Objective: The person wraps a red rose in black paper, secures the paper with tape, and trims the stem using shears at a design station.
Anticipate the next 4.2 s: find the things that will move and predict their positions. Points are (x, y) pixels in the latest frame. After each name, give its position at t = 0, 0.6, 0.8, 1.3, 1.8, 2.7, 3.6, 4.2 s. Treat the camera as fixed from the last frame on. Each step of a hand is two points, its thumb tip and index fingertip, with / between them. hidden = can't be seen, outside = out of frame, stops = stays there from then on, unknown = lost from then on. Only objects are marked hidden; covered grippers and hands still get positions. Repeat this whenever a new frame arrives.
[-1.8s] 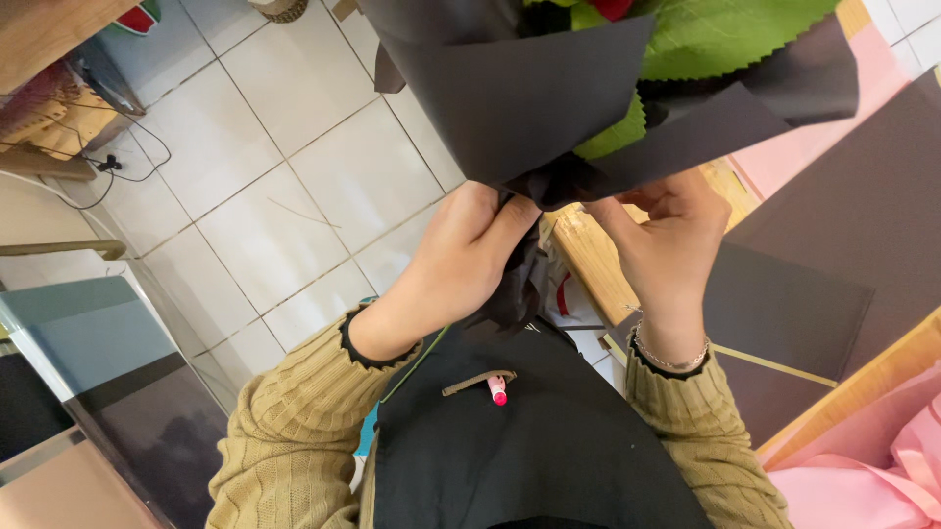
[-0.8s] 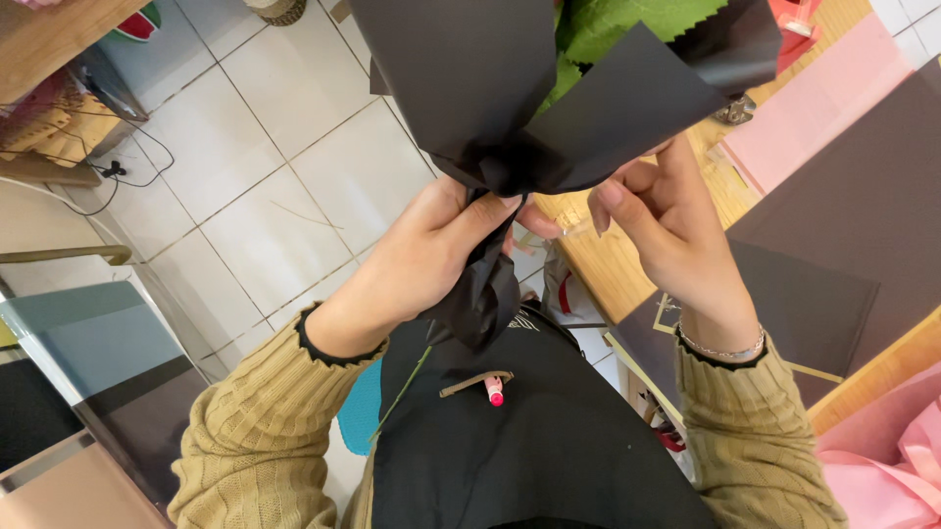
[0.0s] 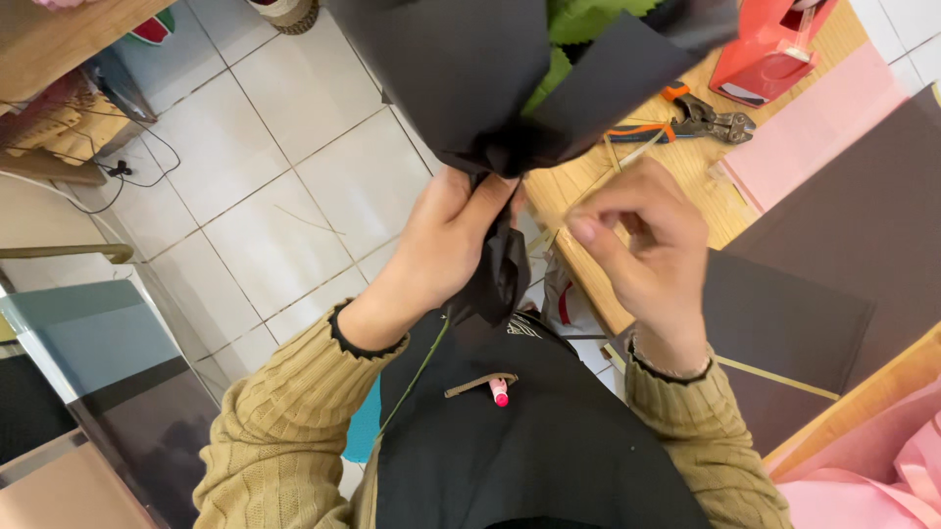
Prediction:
red rose bouquet wrapped in black paper: (507, 103) (543, 114) (545, 113) (543, 109) (538, 93) (541, 110) (563, 162) (588, 188)
strip of clear tape: (556, 235) (540, 205) (541, 202) (538, 201) (536, 194) (537, 197) hidden hidden
left hand: (510, 167)/(514, 204) (527, 181)/(519, 199) (527, 183)/(516, 211) (526, 179)/(534, 201) (509, 169)/(525, 196) (530, 187)/(540, 206) (521, 237)/(528, 266) (548, 260)/(525, 295)
right hand: (574, 215)/(581, 214) (559, 166)/(589, 206) (560, 168)/(590, 201) (550, 163)/(568, 182) (552, 180)/(560, 178) (555, 198)/(563, 186) (573, 248)/(569, 206) (587, 233)/(580, 207)

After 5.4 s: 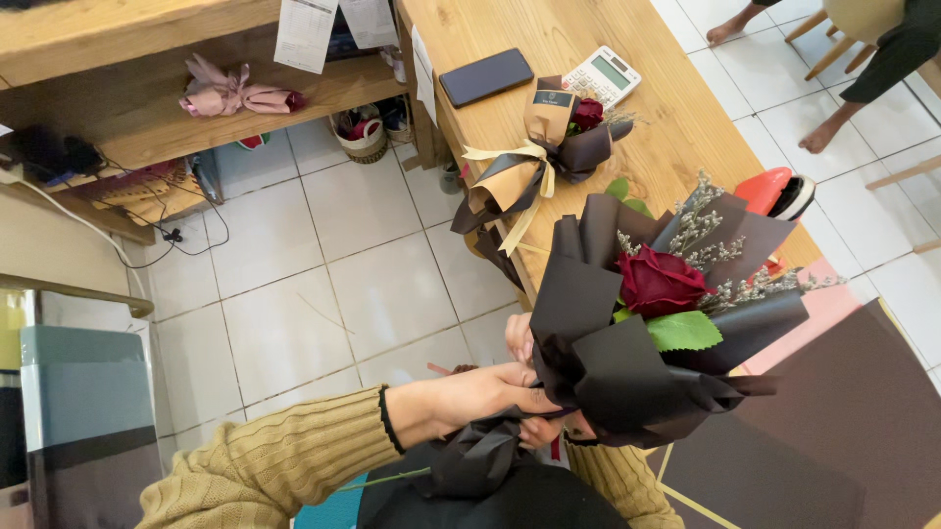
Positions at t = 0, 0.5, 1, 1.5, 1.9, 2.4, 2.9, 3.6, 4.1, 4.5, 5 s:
red rose bouquet wrapped in black paper: (625, 353) (638, 343) (584, 235) (586, 250) (572, 248) (592, 250) (595, 255) (596, 272) (604, 281) (613, 284) (576, 257)
strip of clear tape: hidden hidden (485, 276) (506, 297) (520, 307) hidden hidden (560, 318) (580, 333) (585, 337) hidden
left hand: (564, 404)/(560, 431) (589, 389)/(581, 409) (560, 287)/(545, 311) (556, 307)/(549, 327) (559, 304)/(550, 324) (552, 319)/(562, 325) (561, 322)/(553, 335) (569, 326)/(570, 347) (571, 323)/(575, 357) (580, 329)/(583, 363) (560, 310)/(559, 334)
right hand: (566, 378)/(544, 364) (572, 366)/(548, 352) (548, 353)/(545, 353) (543, 287)/(561, 297) (562, 269)/(569, 291) (549, 294)/(510, 285) (561, 292)/(575, 323) (575, 310)/(593, 331) (590, 326)/(618, 353) (607, 329)/(629, 364) (581, 362)/(608, 364)

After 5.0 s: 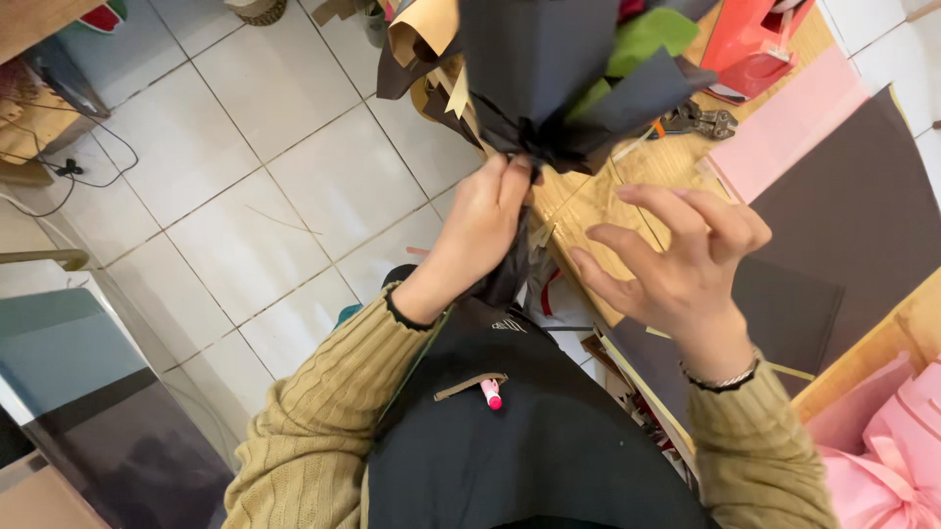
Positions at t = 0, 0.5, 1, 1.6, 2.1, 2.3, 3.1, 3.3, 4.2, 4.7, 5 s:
red rose bouquet wrapped in black paper: (544, 96) (556, 112) (563, 116) (568, 104) (586, 110) (589, 103) (587, 89) (590, 85) (608, 98) (613, 90) (626, 62)
strip of clear tape: (541, 235) (554, 228) (564, 199) (554, 186) (565, 185) (566, 178) (570, 162) (571, 157) (588, 166) (577, 162) hidden
left hand: (532, 174)/(535, 202) (525, 164)/(534, 191) (533, 168)/(544, 202) (533, 167)/(534, 200) (544, 164)/(562, 188) (546, 172)/(565, 138) (572, 184)/(543, 158) (562, 166)/(539, 156) (551, 183)/(557, 192) (585, 173)/(564, 136) (562, 126)/(556, 108)
right hand: (567, 237)/(599, 233) (570, 201)/(582, 194) (586, 196)/(579, 197) (576, 197)/(589, 200) (598, 184)/(624, 203) (595, 180)/(620, 200) (581, 170)/(610, 181) (585, 169)/(612, 162) (614, 163)/(631, 177) (604, 158)/(619, 159) (601, 142)/(611, 129)

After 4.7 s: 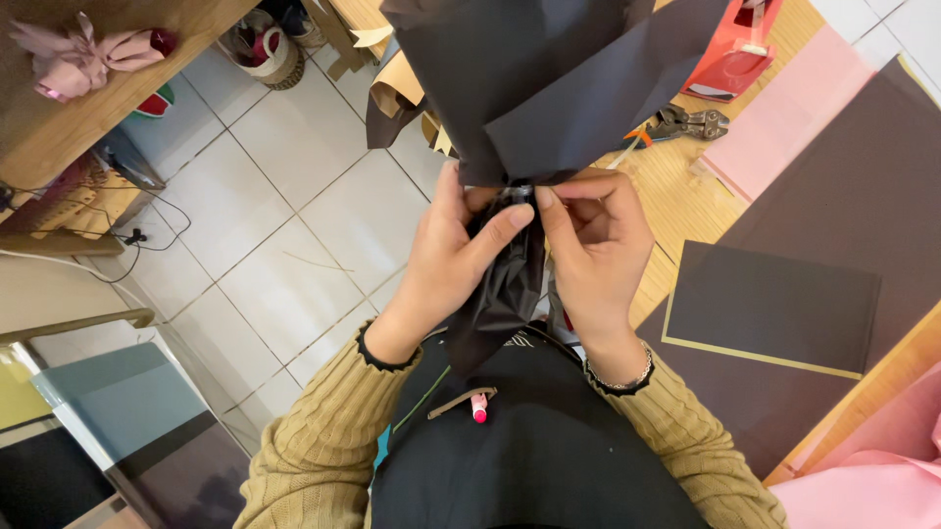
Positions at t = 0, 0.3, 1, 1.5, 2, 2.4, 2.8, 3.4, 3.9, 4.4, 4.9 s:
red rose bouquet wrapped in black paper: (541, 125) (543, 100) (510, 107) (497, 107) (500, 112) (549, 113) (540, 127) (551, 189) (541, 200) (557, 196) (570, 199)
left hand: (524, 204)/(504, 172) (492, 166)/(489, 150) (483, 174)/(466, 159) (479, 178)/(468, 169) (471, 185)/(471, 167) (496, 198)/(493, 179) (476, 209)/(450, 201) (475, 255)/(447, 247) (485, 250)/(452, 255) (491, 260)/(468, 242) (498, 270)/(479, 251)
right hand: (547, 187)/(562, 186) (538, 173)/(545, 160) (519, 169)/(527, 157) (514, 172)/(525, 162) (499, 174)/(535, 151) (511, 184)/(530, 149) (662, 187)/(681, 118) (655, 180)/(657, 204) (584, 195)/(603, 196) (690, 161)/(675, 173) (664, 187)/(655, 209)

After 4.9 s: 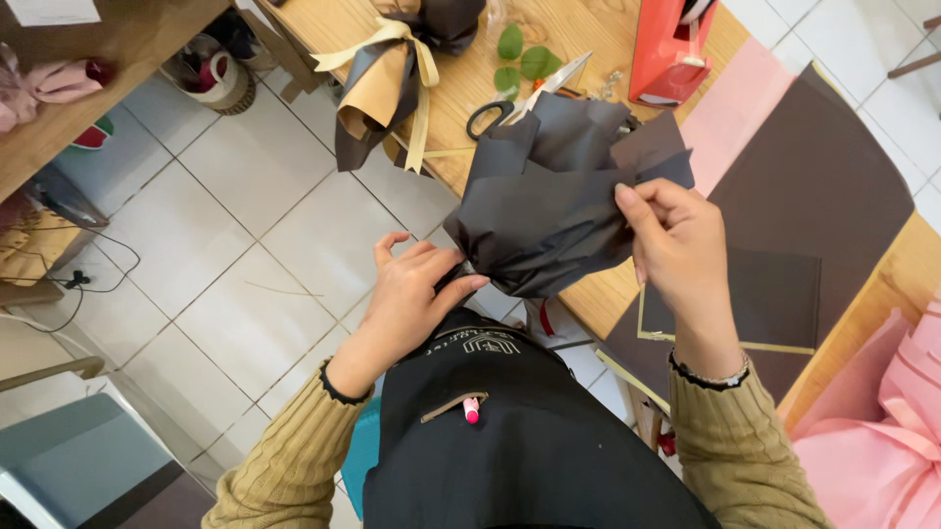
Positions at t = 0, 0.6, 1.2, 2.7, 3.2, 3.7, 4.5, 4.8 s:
red rose bouquet wrapped in black paper: (547, 209) (534, 152) (466, 127) (372, 102) (368, 100) (329, 101) (351, 108) (368, 99)
left hand: (483, 282)/(463, 265) (451, 224)/(473, 210) (470, 223)/(459, 171) (399, 126)/(394, 157) (393, 116)/(394, 146) (363, 114)/(373, 119) (369, 124)/(375, 124) (392, 126)/(399, 134)
right hand: (633, 193)/(626, 213) (548, 203)/(542, 206) (496, 196)/(501, 192) (481, 224)/(466, 213) (478, 209)/(473, 230) (459, 245)/(469, 236) (501, 193)/(480, 167) (456, 215)/(460, 192)

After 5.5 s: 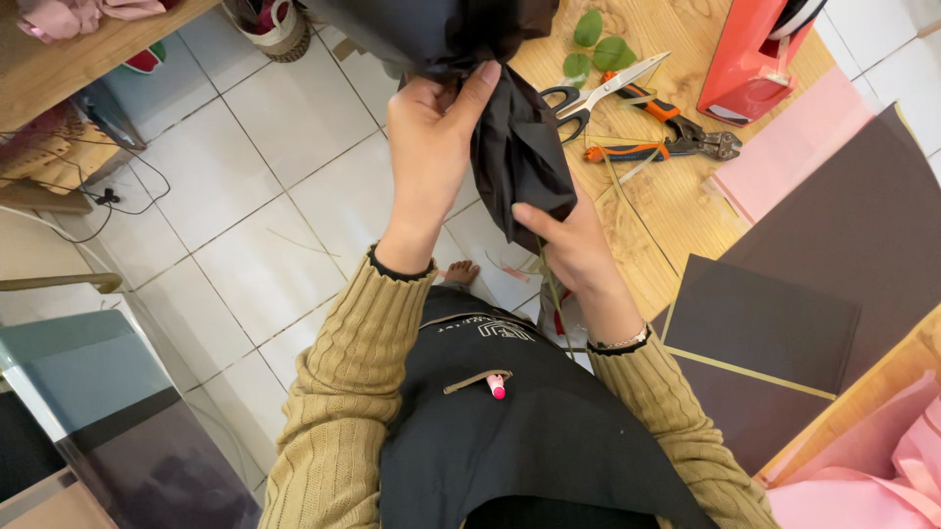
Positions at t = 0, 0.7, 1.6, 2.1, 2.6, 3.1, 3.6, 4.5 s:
red rose bouquet wrapped in black paper: (478, 44) (484, 44) (595, 61) (491, 59) (498, 66) (501, 55) (583, 75) (678, 135)
left hand: (493, 66)/(468, 110) (501, 53)/(468, 95) (552, 182)/(532, 197) (537, 80)/(512, 75) (542, 74)/(502, 79) (531, 67)/(487, 47) (573, 151)/(541, 126) (622, 211)/(648, 141)
right hand: (515, 204)/(530, 149) (538, 196)/(527, 175) (563, 169)/(590, 158) (557, 204)/(581, 180) (573, 192)/(572, 193) (621, 194)/(604, 189) (596, 144)/(620, 131) (576, 182)/(577, 171)

